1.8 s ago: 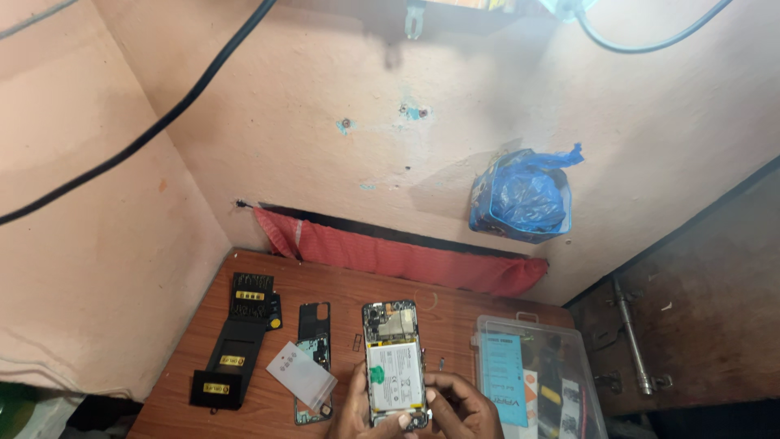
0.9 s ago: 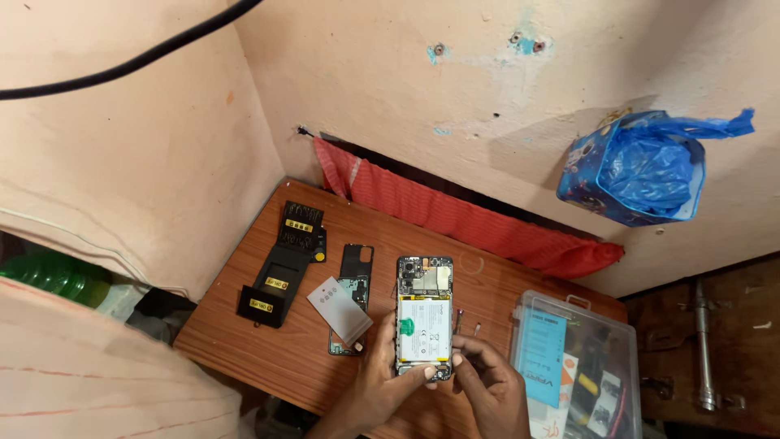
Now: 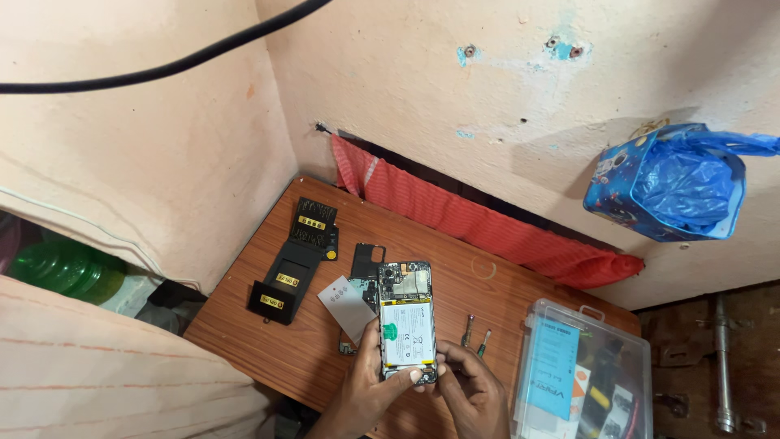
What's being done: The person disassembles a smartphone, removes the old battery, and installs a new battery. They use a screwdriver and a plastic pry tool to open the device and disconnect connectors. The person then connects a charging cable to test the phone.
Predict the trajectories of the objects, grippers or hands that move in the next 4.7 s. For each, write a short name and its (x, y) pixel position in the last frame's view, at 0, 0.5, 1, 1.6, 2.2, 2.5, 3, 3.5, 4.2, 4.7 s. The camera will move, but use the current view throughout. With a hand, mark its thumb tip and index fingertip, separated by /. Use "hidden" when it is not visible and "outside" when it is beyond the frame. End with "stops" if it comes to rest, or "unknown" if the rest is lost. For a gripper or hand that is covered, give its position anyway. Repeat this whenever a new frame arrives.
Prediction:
opened smartphone with exposed battery: (407, 322) (407, 322) (409, 325) (417, 338) (410, 334) (411, 332) (413, 328) (422, 337) (412, 346) (418, 351)
left hand: (417, 366)/(403, 315) (414, 368)/(399, 315) (416, 371)/(396, 317) (419, 385)/(408, 328) (411, 377)/(399, 321) (407, 369)/(404, 324) (406, 368)/(401, 320) (408, 353)/(411, 328) (397, 356)/(396, 350) (377, 365)/(377, 369)
right hand: (444, 367)/(438, 346) (441, 365)/(437, 344) (441, 357)/(435, 349) (444, 342)/(435, 344) (442, 335)/(420, 339) (432, 339)/(423, 334) (432, 341)/(425, 335) (431, 347)/(428, 341) (418, 352)/(418, 350) (423, 353)/(428, 355)

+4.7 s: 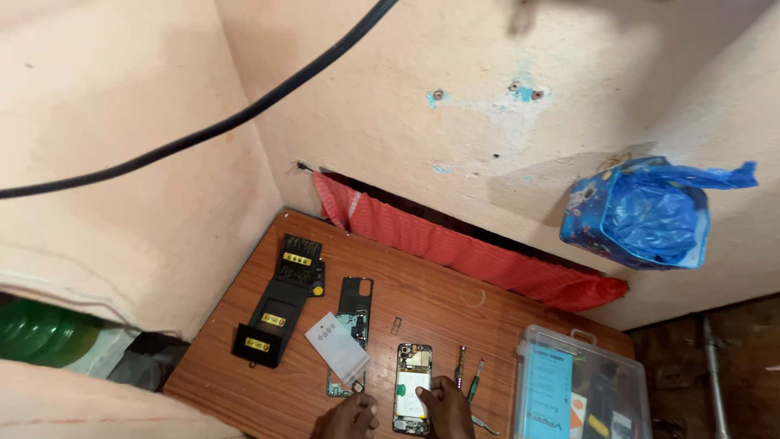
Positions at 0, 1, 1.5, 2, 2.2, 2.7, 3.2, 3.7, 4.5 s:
opened smartphone with exposed battery: (413, 388) (427, 374) (427, 374) (427, 374) (427, 374) (427, 374) (427, 374) (427, 374) (433, 386)
white charging cable: (73, 301) (73, 301) outside (114, 214) (64, 263) (119, 352) (226, 349) (320, 377) (299, 413)
left hand: (372, 408)/(372, 411) (222, 365)/(192, 355) (183, 368)/(174, 352) (170, 387)/(173, 371) (179, 392)/(188, 384) (255, 375)/(274, 376) (383, 422)/(382, 427) outside/(447, 431) (432, 407)/(415, 369)
right hand: (419, 390)/(424, 392) (261, 367)/(268, 363) (203, 328)/(201, 340) (158, 359)/(161, 362) (174, 389)/(177, 348) (372, 411)/(368, 394) (429, 421)/(431, 413) (451, 434)/(448, 426) (457, 428)/(445, 425)

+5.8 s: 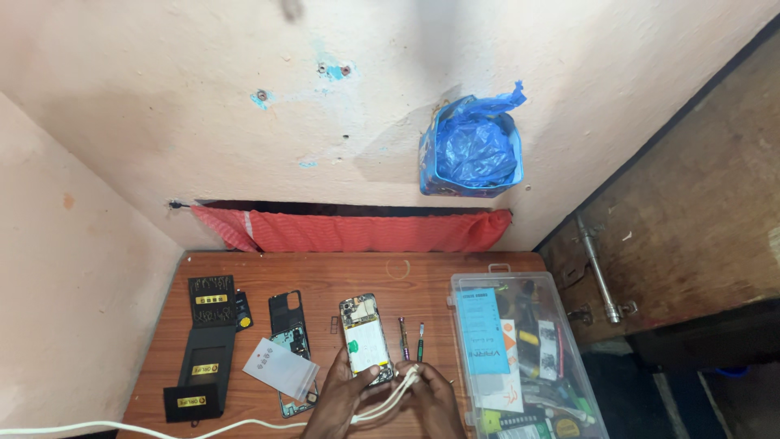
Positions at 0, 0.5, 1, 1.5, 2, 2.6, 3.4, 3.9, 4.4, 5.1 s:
opened smartphone with exposed battery: (366, 340) (357, 330) (354, 326) (344, 328) (326, 359) (356, 363) (356, 361) (347, 357) (356, 363) (349, 367)
white charging cable: (219, 429) (388, 413) (389, 408) (382, 419) (125, 409) stops
black flex ribbon cable: (401, 353) (401, 353) (401, 353) (401, 353) (401, 353) (401, 353) (397, 361) (410, 379) (391, 400) (383, 405)
purple precision screwdriver: (403, 339) (403, 339) (403, 339) (403, 339) (403, 339) (403, 339) (395, 342) (372, 324) stops
left hand: (377, 366)/(367, 344) (375, 357)/(362, 334) (374, 357)/(356, 332) (364, 360)/(347, 345) (342, 386)/(330, 361) (364, 392)/(348, 361) (361, 391)/(348, 353) (358, 380)/(344, 345) (372, 384)/(350, 351) (366, 386)/(341, 352)
right hand: (413, 375)/(400, 370) (386, 389)/(380, 389) (388, 384)/(379, 386) (386, 399)/(383, 394) (400, 397)/(395, 395) (401, 379)/(406, 371) (408, 378)/(409, 376) (431, 393)/(430, 392) (416, 410)/(416, 414) (410, 415)/(402, 404)

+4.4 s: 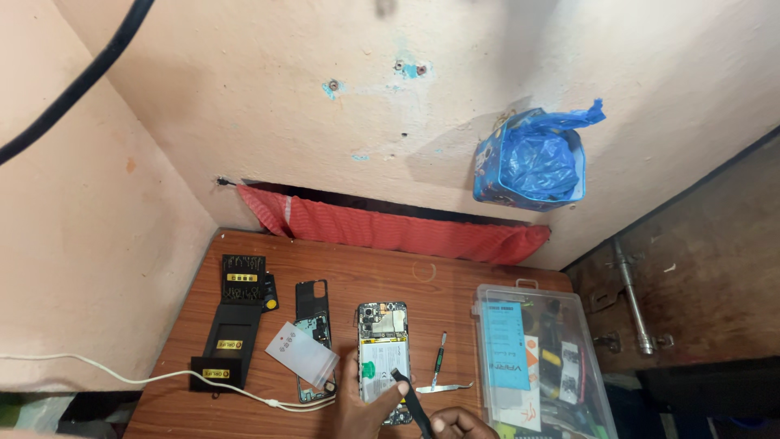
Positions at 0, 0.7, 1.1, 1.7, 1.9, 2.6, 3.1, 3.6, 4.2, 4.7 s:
opened smartphone with exposed battery: (384, 361) (378, 364) (379, 361) (378, 358) (375, 360) (402, 374) stops
black flex ribbon cable: (413, 404) (407, 407) (408, 404) (410, 393) (416, 384) (429, 367) (426, 372) (424, 374) (433, 379) (435, 378)
left hand: (402, 385)/(381, 348) (398, 386)/(374, 348) (397, 383)/(374, 341) (397, 376)/(374, 342) (392, 378)/(373, 344) (406, 386)/(396, 356) (406, 389)/(394, 365) (403, 389)/(386, 367) (401, 387)/(392, 371) (398, 387)/(393, 380)
right hand: (434, 417)/(434, 422) (432, 421)/(424, 410) (433, 416)/(423, 403) (421, 405)/(423, 397) (427, 397)/(430, 390) (430, 377)/(428, 380) (427, 384)/(428, 380) (422, 388)/(424, 387) (429, 394)/(431, 398) (431, 390)/(433, 397)

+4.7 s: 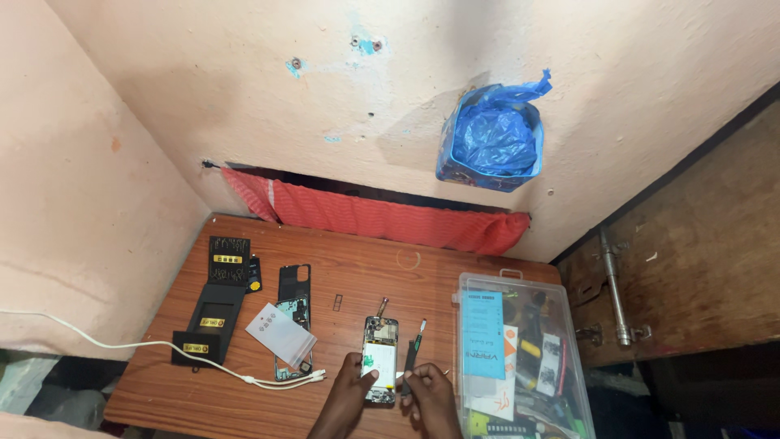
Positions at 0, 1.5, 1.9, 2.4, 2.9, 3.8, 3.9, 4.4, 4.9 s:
opened smartphone with exposed battery: (379, 360) (410, 370) (418, 372) (424, 377) stops
black flex ribbon cable: (409, 362) (430, 377) (455, 378) (451, 397) (448, 396) (441, 391) stops
left hand: (375, 370)/(372, 363) (404, 391)/(397, 360) (412, 400)/(402, 357) (416, 407)/(405, 358) (417, 408)/(408, 362) (426, 419)/(402, 359) (426, 418)/(401, 358) (431, 425)/(400, 358) (431, 426)/(405, 354)
right hand: (408, 374)/(409, 381) (434, 399)/(440, 361) (452, 399)/(452, 379) (453, 411)/(451, 404) (450, 411)/(452, 417) (443, 407)/(446, 412) (442, 408)/(445, 413) (440, 408)/(441, 413) (439, 408)/(440, 407)

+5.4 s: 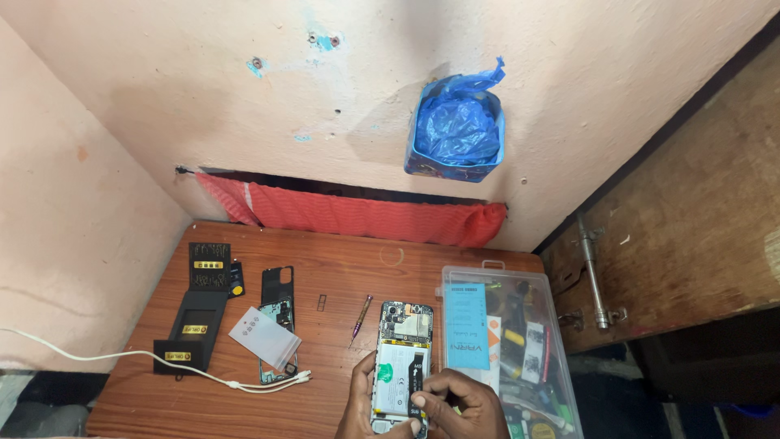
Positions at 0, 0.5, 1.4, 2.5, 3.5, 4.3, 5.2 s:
opened smartphone with exposed battery: (403, 370) (403, 368) (390, 357) (387, 356) (378, 377) (384, 379) (384, 383)
black flex ribbon cable: (417, 383) (416, 382) (400, 369) (399, 369) (389, 389) stops
left hand: (411, 415)/(385, 348) (410, 413)/(385, 345) (402, 398)/(371, 337) (395, 398)/(366, 341) (385, 377)/(365, 347) (389, 381)/(369, 356) (394, 388)/(371, 357)
right hand: (417, 397)/(421, 399) (418, 397)/(421, 395) (420, 404)/(415, 397) (422, 400)/(416, 397) (427, 384)/(430, 367) (398, 365)/(400, 337) (399, 369)/(400, 342)

